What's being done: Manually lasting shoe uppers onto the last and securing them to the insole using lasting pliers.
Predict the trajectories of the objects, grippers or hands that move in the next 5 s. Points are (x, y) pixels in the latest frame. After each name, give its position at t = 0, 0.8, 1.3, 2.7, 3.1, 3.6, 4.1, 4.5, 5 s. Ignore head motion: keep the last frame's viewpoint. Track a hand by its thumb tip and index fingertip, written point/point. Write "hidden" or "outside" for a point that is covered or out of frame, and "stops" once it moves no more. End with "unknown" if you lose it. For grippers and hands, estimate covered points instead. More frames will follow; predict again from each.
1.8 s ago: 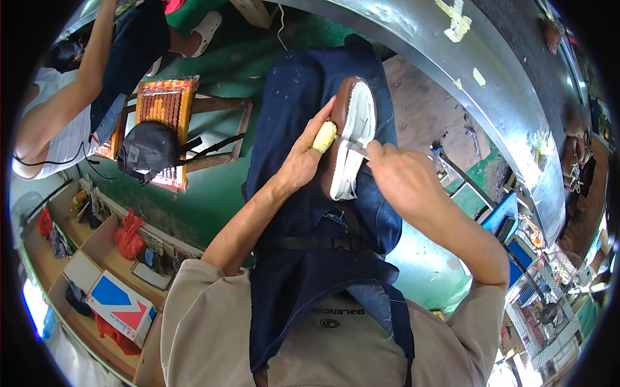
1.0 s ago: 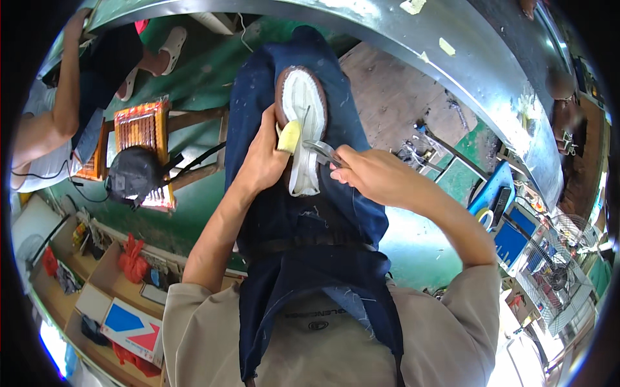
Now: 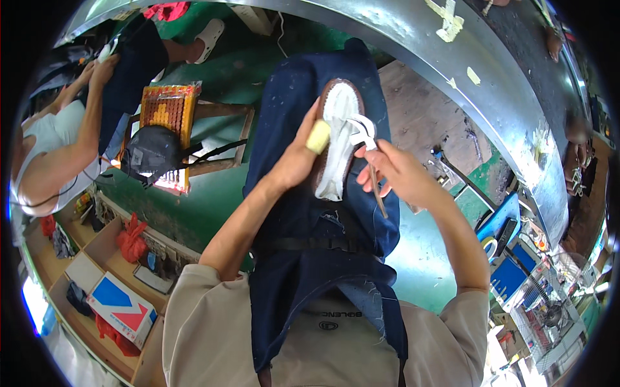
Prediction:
metal lasting pliers: (369, 145) (378, 149) (480, 75) (480, 75) (480, 75) (480, 75) (479, 68) (478, 62) (437, 116)
brown shoe on last: (337, 138) (330, 137) (330, 132) hidden hidden hidden (555, 78) stops
brown shoe on last: hidden hidden hidden hidden hidden hidden (483, 11) (344, 152) (337, 133)
left hand: (331, 137)/(319, 102) (325, 118)/(316, 99) (285, 90)/(333, 89) (387, 35)/(397, 2) (390, 18)/outside (376, 27)/(385, 11) (329, 6)/outside (333, 125)/(345, 118) (311, 108)/(326, 105)
right hand: (363, 158)/(364, 163) (372, 154)/(363, 154) (414, 128)/(413, 119) outside outside unknown

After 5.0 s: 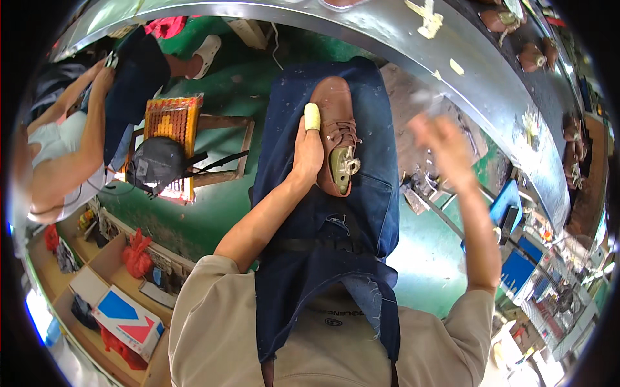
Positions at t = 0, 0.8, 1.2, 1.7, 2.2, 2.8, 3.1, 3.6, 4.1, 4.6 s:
metal lasting pliers: (428, 111) (393, 160) (402, 138) (376, 111) (364, 144) (368, 148) (382, 137) (361, 139) (358, 135) (366, 118)
left hand: (309, 114)/(323, 111) (320, 113)/(329, 109) (336, 109)/(340, 82) (340, 124)/(349, 94) (333, 112)/(339, 91) (336, 115)/(336, 93) (341, 120)/(343, 94) (335, 121)/(342, 97) (343, 107)/(353, 94) (324, 122)/(331, 95)
right hand: (416, 118)/(416, 124) (376, 175)/(370, 170) (390, 139)/(386, 137) (371, 115)/(379, 107) (360, 149)/(348, 154) (368, 154)/(354, 155) (392, 132)/(367, 144) (352, 148)/(360, 156) (353, 155)/(362, 158) (363, 135)/(374, 136)

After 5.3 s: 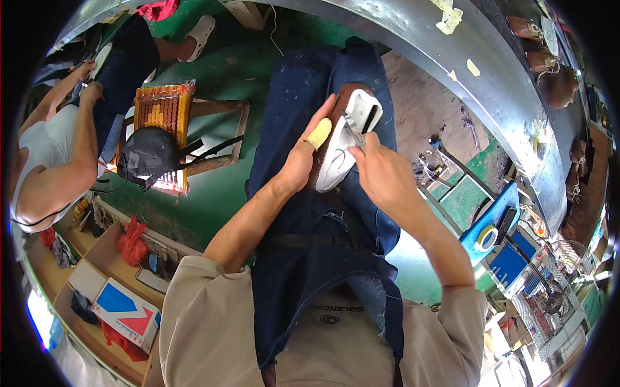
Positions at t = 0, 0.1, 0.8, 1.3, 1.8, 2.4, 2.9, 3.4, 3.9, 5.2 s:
metal lasting pliers: (356, 136) (353, 134) (386, 111) (388, 124) (373, 166) (352, 162) (379, 151) (369, 148) (387, 159) (450, 126)
brown shoe on last: outside outside outside outside outside outside outside outside outside (358, 140)
brown shoe on last: (345, 137) (345, 134) (341, 130) (303, 169) (342, 139) (344, 147) (342, 138) (344, 140) (338, 141) (541, 48)
left hand: (328, 130)/(332, 101) (332, 127)/(332, 97) (334, 146)/(330, 92) (257, 166)/(253, 136) (323, 109)/(335, 101) (327, 149)/(324, 114) (340, 159)/(319, 107) (346, 178)/(322, 111) (323, 127)/(324, 99) (337, 174)/(317, 121)
right hand: (353, 153)/(367, 154) (346, 148)/(358, 150) (378, 125)/(382, 128) (379, 127)/(373, 129) (374, 172)/(362, 173) (363, 175)/(373, 173) (369, 170)/(377, 161) (372, 152)/(362, 155) (381, 166)/(372, 171) (438, 131)/(434, 122)

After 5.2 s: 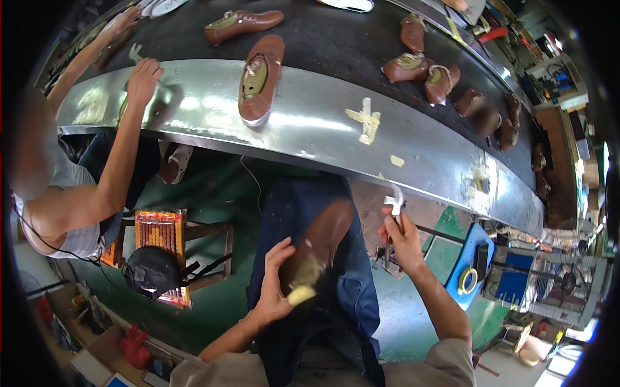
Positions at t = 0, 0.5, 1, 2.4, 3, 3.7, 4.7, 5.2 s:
metal lasting pliers: (395, 208) (360, 231) (339, 244) (326, 233) (344, 224) (318, 252) (351, 268) (339, 271)
brown shoe on last: (318, 250) (291, 234) (315, 247) (306, 246) (306, 249) (310, 252) (318, 250) (311, 247)
left hand: (310, 277)/(286, 240) (262, 208)/(290, 206) (311, 231)/(304, 200) (295, 220)/(302, 199) (301, 221)/(310, 200) (293, 245)/(292, 221) (317, 274)/(298, 224) (287, 237)/(295, 223)
right hand: (386, 217)/(382, 209) (352, 237)/(348, 228) (336, 251)/(326, 240) (319, 241)/(328, 241) (330, 243)/(340, 240) (333, 268)/(337, 262) (348, 264)/(345, 272) (339, 272)/(331, 274)

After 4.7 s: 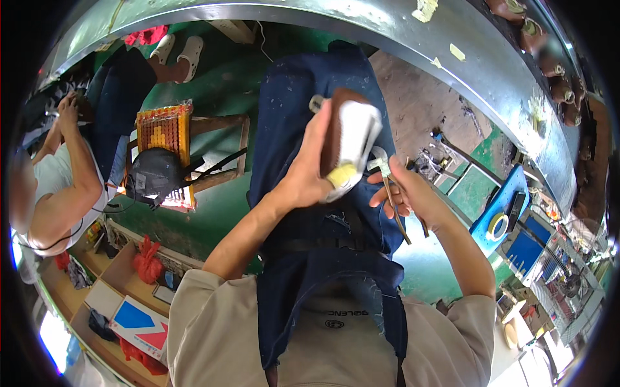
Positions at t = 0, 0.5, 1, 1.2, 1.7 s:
metal lasting pliers: (386, 173) (371, 174) (347, 149) (353, 153) (343, 151)
brown shoe on last: (349, 143) (340, 141) (342, 140) (348, 143) (330, 137)
left hand: (344, 173)/(327, 106) (312, 124)/(323, 110) (319, 135)/(323, 112) (325, 137)/(328, 112) (326, 147)/(307, 106)
right hand: (383, 166)/(377, 176) (372, 175)/(361, 176) (353, 167)/(364, 158) (362, 170)/(376, 162) (337, 163)/(347, 168)

